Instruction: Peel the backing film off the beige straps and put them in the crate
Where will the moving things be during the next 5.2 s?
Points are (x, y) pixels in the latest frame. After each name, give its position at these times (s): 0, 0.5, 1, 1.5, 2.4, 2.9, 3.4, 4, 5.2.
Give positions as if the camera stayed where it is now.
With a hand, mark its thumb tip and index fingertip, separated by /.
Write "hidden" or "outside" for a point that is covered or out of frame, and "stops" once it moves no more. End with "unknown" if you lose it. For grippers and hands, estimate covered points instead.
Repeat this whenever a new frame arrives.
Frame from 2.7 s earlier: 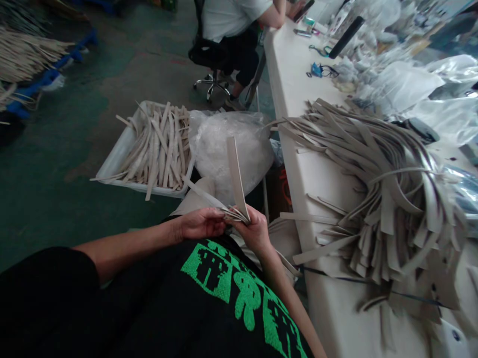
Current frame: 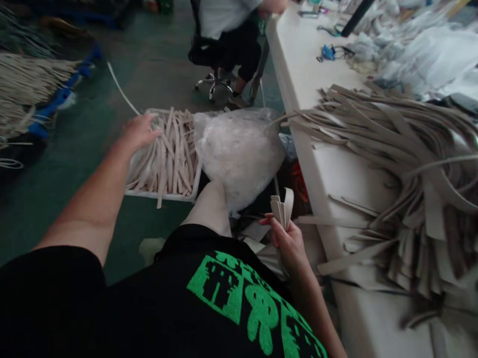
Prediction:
bunch of beige straps: (283, 212) (295, 221) (296, 219) (296, 217) (295, 188) (302, 192) (295, 197) (285, 198) (258, 212)
translucent film strip: hidden hidden hidden (248, 207) (259, 213) (268, 216) (274, 220) (260, 231) (157, 202)
left hand: (170, 135)/(165, 126) (250, 216)/(247, 215) (258, 216)/(256, 213) (248, 213)/(248, 215) (223, 245)/(235, 251) (245, 235)/(254, 212) (258, 216)/(269, 208) (247, 237)/(251, 236) (186, 177)/(189, 183)
right hand: (272, 218)/(268, 217) (285, 222)/(279, 222) (290, 220)/(280, 223) (289, 219)/(279, 220) (277, 192)/(275, 183) (289, 202)/(275, 181) (281, 213)/(266, 191) (274, 212)/(260, 189) (250, 216)/(248, 222)

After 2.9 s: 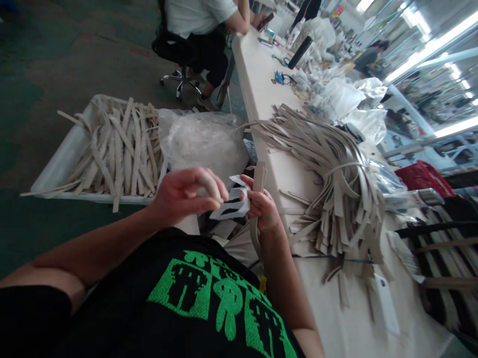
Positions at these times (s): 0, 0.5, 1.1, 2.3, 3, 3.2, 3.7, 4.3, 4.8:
bunch of beige straps: (258, 184) (253, 188) (246, 190) (223, 205) (224, 210) (223, 207) (220, 207) (215, 207) (220, 202)
beige strap: hidden hidden hidden hidden (204, 209) (204, 212) (203, 210) (202, 209) (191, 197)
translucent film strip: (232, 204) (237, 209) (225, 221) (110, 200) (173, 203) (173, 204) (173, 206) (176, 204) (165, 183)
left hand: (211, 217)/(220, 198) (224, 206)/(234, 200) (214, 228)/(217, 226) (149, 173)/(153, 178) (193, 196)/(190, 201) (194, 197)/(192, 202) (198, 202)/(193, 206) (199, 203)/(193, 207) (197, 199)/(192, 202)
right hand: (249, 192)/(238, 176) (243, 202)/(230, 184) (237, 201)/(226, 184) (216, 208)/(215, 214) (212, 220)/(214, 220) (214, 215)/(214, 218) (211, 216)/(216, 217) (210, 216)/(213, 216) (212, 214)/(214, 213)

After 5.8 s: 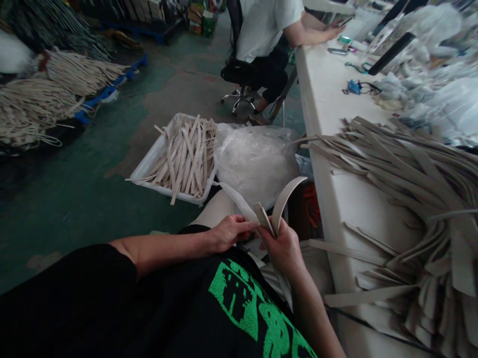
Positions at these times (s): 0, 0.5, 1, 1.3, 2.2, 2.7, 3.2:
bunch of beige straps: (271, 221) (279, 230) (278, 231) (302, 227) (302, 253) (315, 211) (309, 213)
beige strap: (245, 209) (252, 214) (252, 215) (249, 211) (231, 225) (212, 245) (226, 257)
translucent film strip: (230, 192) (235, 200) (241, 199) (236, 199) (220, 208) (262, 234) (248, 250)
left hand: (253, 219)/(248, 221) (256, 218)/(250, 219) (258, 220)/(250, 220) (256, 218)/(249, 220) (200, 166)/(208, 164) (248, 222)/(249, 227) (281, 226)/(275, 230)
right hand: (262, 230)/(265, 231) (265, 235)/(268, 236) (264, 235)/(267, 235) (280, 230)/(277, 223) (285, 264)/(281, 273) (299, 211)/(288, 202) (289, 211)/(281, 213)

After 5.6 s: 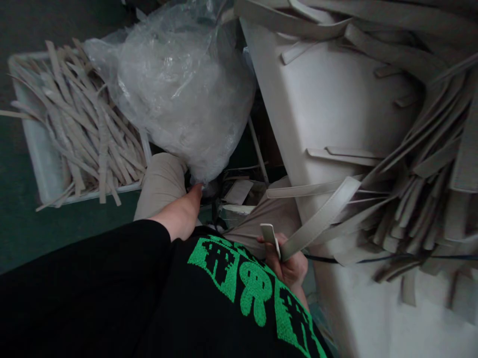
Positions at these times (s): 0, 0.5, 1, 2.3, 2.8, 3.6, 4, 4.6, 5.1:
bunch of beige straps: (282, 249) (275, 240) (270, 237) (208, 197) (209, 210) (196, 207) (180, 207) (179, 204) (194, 206)
beige strap: hidden hidden hidden hidden (189, 217) (151, 201) (120, 205) (136, 208) (168, 211)
translucent film strip: hidden hidden (138, 182) (174, 217) (167, 196) (96, 179) (40, 187) (104, 209) (126, 200)
right hand: (266, 246)/(258, 243) (262, 240)/(254, 239) (255, 241)/(243, 242) (183, 206)/(194, 200) (189, 229)/(190, 201) (179, 228)/(174, 197) (162, 233)/(164, 198) (165, 224)/(164, 193) (182, 226)/(176, 197)

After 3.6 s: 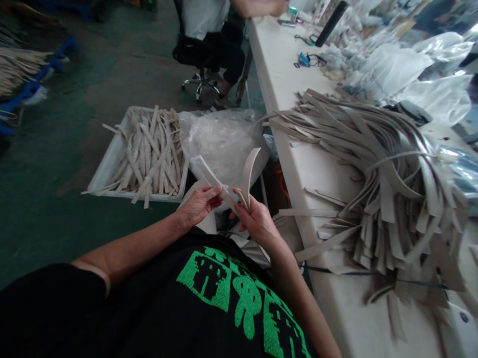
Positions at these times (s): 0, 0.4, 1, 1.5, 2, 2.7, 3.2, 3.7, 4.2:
bunch of beige straps: (246, 198) (236, 196) (233, 196) (240, 201) (245, 205) (222, 217) (248, 213) (274, 193) (272, 179)
beige strap: (220, 189) (210, 188) (215, 192) (224, 200) (228, 206) (226, 224) (218, 212) (195, 240) (200, 235)
translucent film strip: (202, 169) (178, 165) (191, 187) (201, 187) (206, 187) (205, 196) (198, 193) (238, 225) (232, 224)
left hand: (222, 186)/(218, 189) (209, 187)/(207, 189) (216, 193)/(216, 197) (217, 191)/(216, 193) (222, 195)/(223, 196) (221, 208)/(225, 216) (211, 194)/(219, 203) (208, 180)/(209, 178) (233, 205)/(234, 209)
right hand: (235, 206)/(231, 192) (225, 206)/(222, 192) (224, 204)/(223, 189) (231, 211)/(227, 195) (234, 214)/(230, 199) (226, 229)/(217, 220) (236, 223)/(234, 224) (263, 197)/(248, 196) (260, 182)/(249, 181)

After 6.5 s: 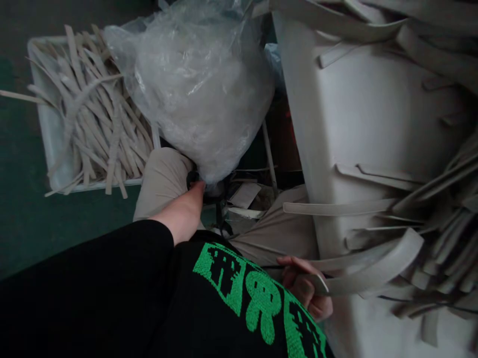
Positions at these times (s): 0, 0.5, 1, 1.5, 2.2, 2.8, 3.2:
bunch of beige straps: hidden (322, 277) (311, 275) (296, 274) (185, 241) (191, 222) (184, 216)
translucent film strip: hidden hidden hidden (120, 210) (129, 217) (162, 241) (148, 233)

